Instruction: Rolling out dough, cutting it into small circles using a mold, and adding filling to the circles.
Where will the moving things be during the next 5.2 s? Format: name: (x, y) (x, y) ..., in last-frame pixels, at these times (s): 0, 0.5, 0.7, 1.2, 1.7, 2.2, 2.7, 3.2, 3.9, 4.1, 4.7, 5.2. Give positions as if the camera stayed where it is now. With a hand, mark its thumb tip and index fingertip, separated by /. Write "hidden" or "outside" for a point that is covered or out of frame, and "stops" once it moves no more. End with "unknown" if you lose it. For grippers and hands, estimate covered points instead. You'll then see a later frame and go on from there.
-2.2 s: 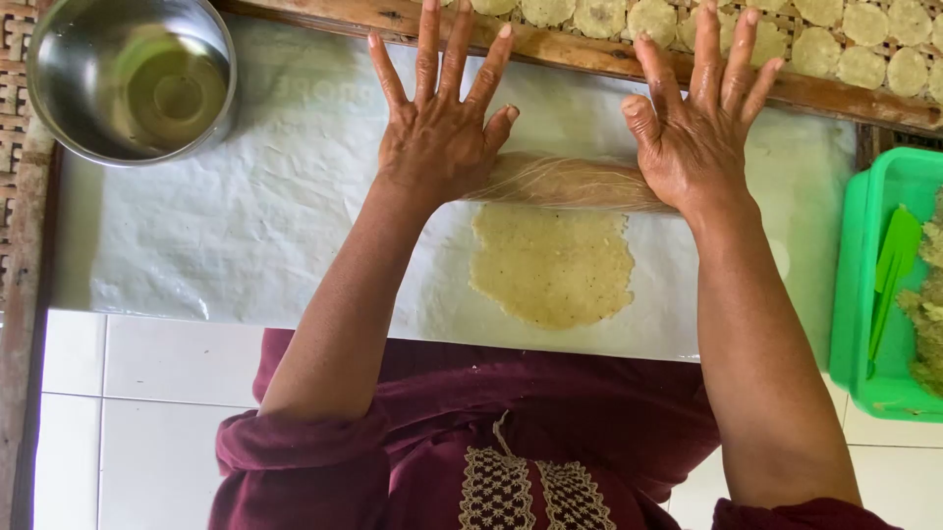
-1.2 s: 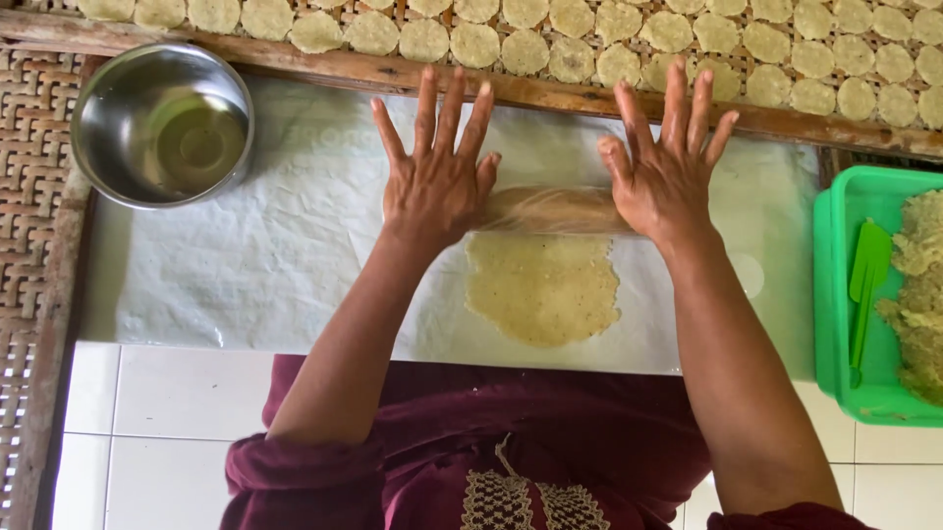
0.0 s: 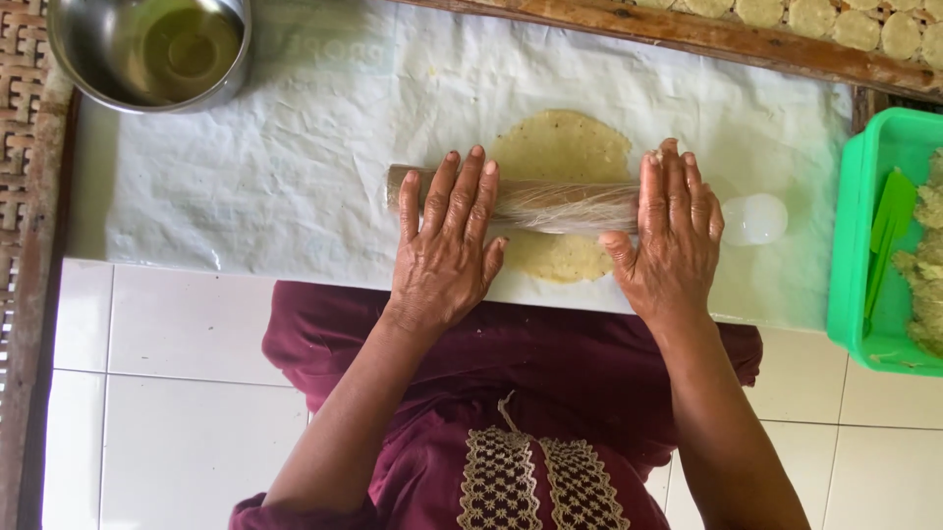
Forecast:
plastic-wrapped wooden rolling pin: (551, 205) (561, 209) (551, 212) (545, 236) (547, 211) (546, 199) (550, 205) (547, 148) (539, 200) (545, 199) (547, 189) (547, 190)
left hand: (504, 239)/(488, 164) (517, 130)/(503, 39) (496, 172)/(481, 109) (484, 230)/(470, 170) (493, 169)/(471, 99) (498, 161)/(479, 88) (505, 185)/(484, 104) unknown
right hand: (605, 235)/(652, 154) (637, 142)/(638, 93) (621, 170)/(621, 124) (610, 229)/(631, 170) (628, 146)/(630, 107) (613, 154)/(620, 112) (624, 165)/(637, 122) (614, 44)/outside (588, 229)/(615, 152) (553, 300)/(593, 192) (561, 265)/(567, 181) (551, 283)/(565, 278)

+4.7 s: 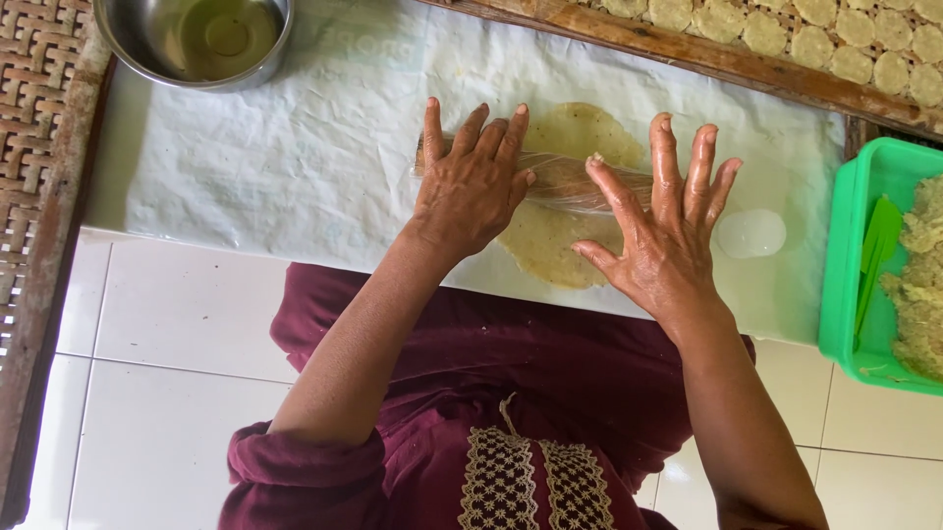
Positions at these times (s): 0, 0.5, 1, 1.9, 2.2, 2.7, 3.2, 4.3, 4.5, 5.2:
plastic-wrapped wooden rolling pin: (569, 181) (569, 183) (566, 185) (577, 265) (575, 234) (570, 257) (570, 265) (568, 231) (567, 233) (562, 268)
left hand: (531, 175)/(519, 106) (532, 177)/(520, 109) (532, 176)/(518, 109) (521, 284)/(535, 207) (540, 204)/(526, 132) (522, 258)/(510, 192) (517, 282)/(514, 215) (520, 223)/(508, 159) (517, 234)/(506, 167) (515, 308)/(515, 236)
right hand: (576, 259)/(590, 174) (567, 276)/(581, 271) (577, 237)/(575, 244) (622, 305)/(638, 243) (631, 214)/(636, 173) (633, 276)/(655, 218) (629, 298)/(660, 234) (641, 213)/(641, 173) (635, 223)/(639, 181) (615, 318)/(659, 260)

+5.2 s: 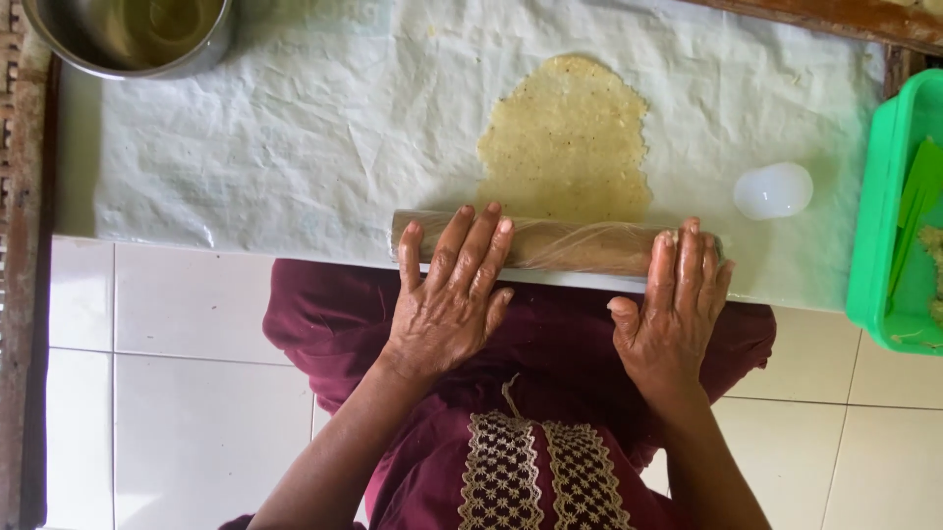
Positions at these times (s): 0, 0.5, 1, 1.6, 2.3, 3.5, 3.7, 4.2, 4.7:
plastic-wrapped wooden rolling pin: (558, 246) (572, 154) (568, 185) (563, 228) (577, 115) (566, 168) (569, 170) (578, 172) (575, 100)
flat yellow dough sheet: (564, 152) (564, 152) (564, 152) (564, 152) (564, 152) (564, 207) stops
left hand: (509, 290)/(505, 215) (530, 73)/outside (521, 162)/(509, 87) (517, 259)/(512, 181) (534, 4)/outside (534, 214)/(526, 131) (536, 213)/(527, 130) (538, 202)/(532, 118) outside
right hand: (616, 298)/(666, 231) (665, 84)/(672, 27) (644, 174)/(670, 111) (626, 275)/(679, 203) (662, 18)/outside (578, 91)/(590, 93) (583, 129)/(582, 123) (617, 155)/(631, 107) outside

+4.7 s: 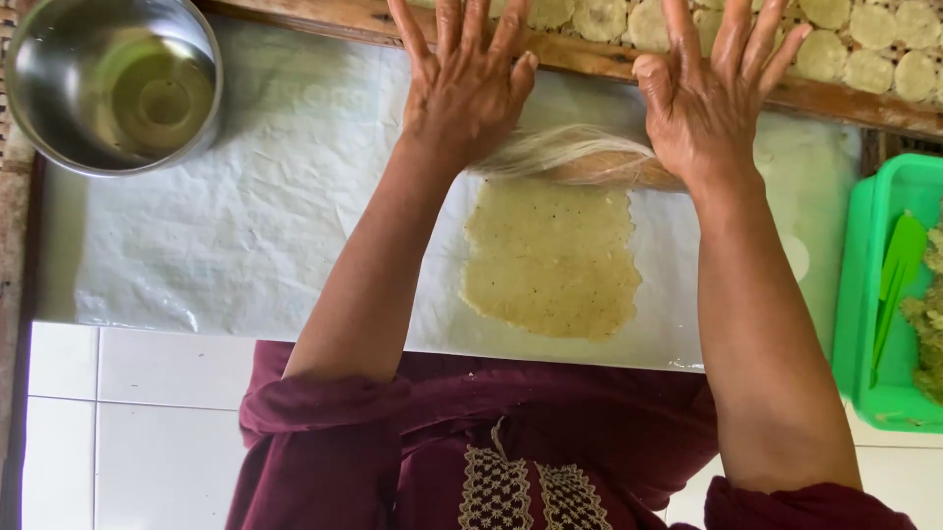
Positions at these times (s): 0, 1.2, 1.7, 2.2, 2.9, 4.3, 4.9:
plastic-wrapped wooden rolling pin: (572, 159) (574, 208) (563, 235) (561, 241) (557, 286) (554, 259) (543, 216)
flat yellow dough sheet: (551, 250) (551, 250) (551, 250) (551, 250) (551, 250) (551, 250) (554, 303)
left hand: (530, 64)/outside (527, 207)/(522, 123) (503, 253)/(485, 180) (503, 181)/(490, 97) (479, 308)/(463, 234) (482, 286)/(481, 218) (445, 263)/(439, 190)
right hand: (642, 64)/outside (628, 181)/(661, 115) (621, 252)/(644, 181) (646, 183)/(647, 129) (631, 304)/(660, 228) (607, 294)/(630, 219) (593, 342)/(605, 319)

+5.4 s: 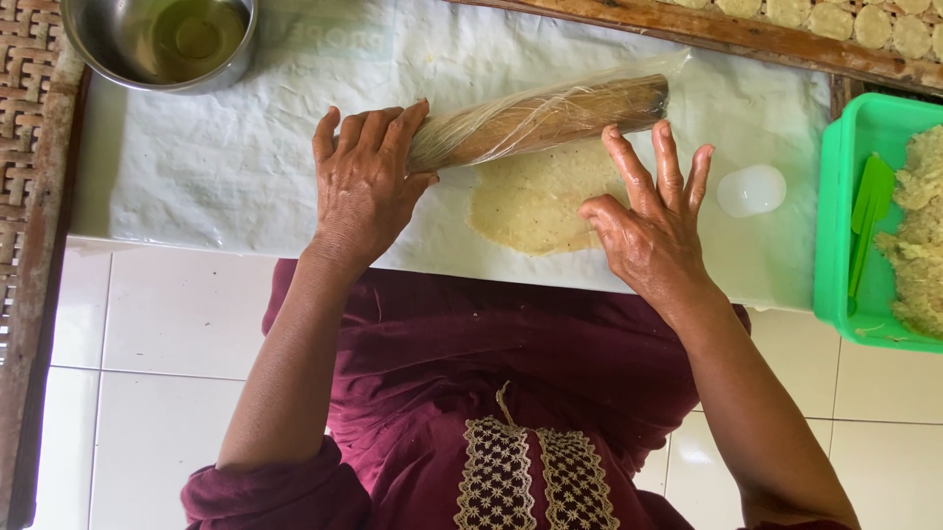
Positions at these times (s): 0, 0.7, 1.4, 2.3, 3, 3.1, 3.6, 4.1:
plastic-wrapped wooden rolling pin: (513, 127) (507, 146) (479, 123) (550, 210) (545, 198) (548, 182) (548, 231) (555, 152)
flat yellow dough sheet: (548, 180) (549, 190) (550, 173) (549, 145) stops
left hand: (430, 182)/(421, 102) (423, 204)/(412, 122) (398, 192)/(379, 109) (500, 187)/(478, 115) (470, 161)/(454, 89) (475, 128)/(460, 47) (483, 231)/(461, 163) (491, 53)/outside
right hand: (589, 221)/(593, 221) (568, 278)/(581, 257) (581, 224)/(583, 225) (628, 150)/(613, 121) (613, 142)/(613, 103) (616, 117)/(613, 80) (613, 222)/(617, 162) (646, 67)/(636, 33)

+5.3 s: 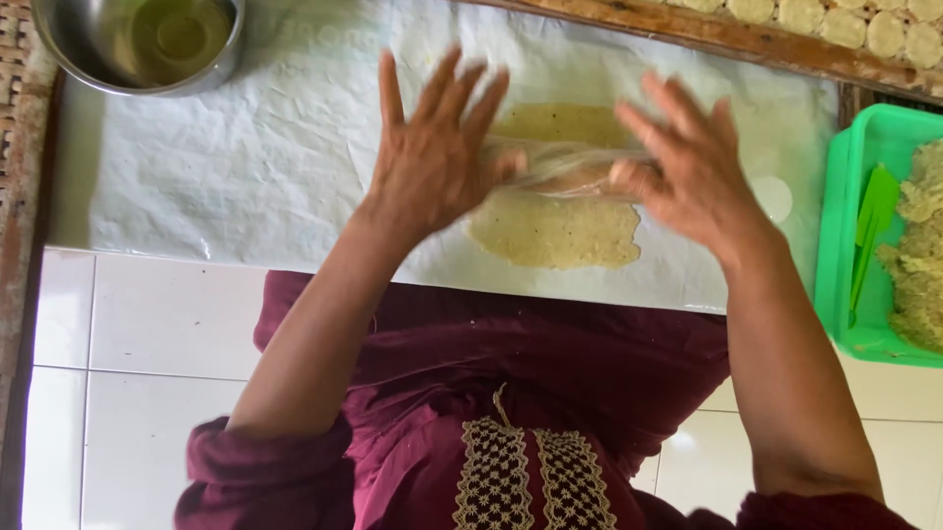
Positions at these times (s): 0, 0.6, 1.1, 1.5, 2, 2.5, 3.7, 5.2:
plastic-wrapped wooden rolling pin: (560, 171) (548, 235) (551, 198) (549, 182) (550, 236) (548, 142) (529, 191) (243, 124)
small white plastic cup mold: (769, 199) (769, 199) (769, 199) (769, 199) (769, 199) (769, 199) hidden (644, 162)
left hand: (516, 165)/(499, 73) (479, 261)/(458, 189) (488, 154)/(466, 77) (487, 115)/(477, 40) (484, 256)/(460, 184) (497, 46)/outside (457, 240)/(448, 170) (494, 320)/(512, 306)
right hand: (613, 177)/(624, 110) (611, 260)/(638, 195) (625, 160)/(638, 104) (623, 129)/(624, 75) (609, 253)/(642, 176) (629, 57)/(638, 10) (757, 253)/(763, 178) (653, 176)/(655, 120)

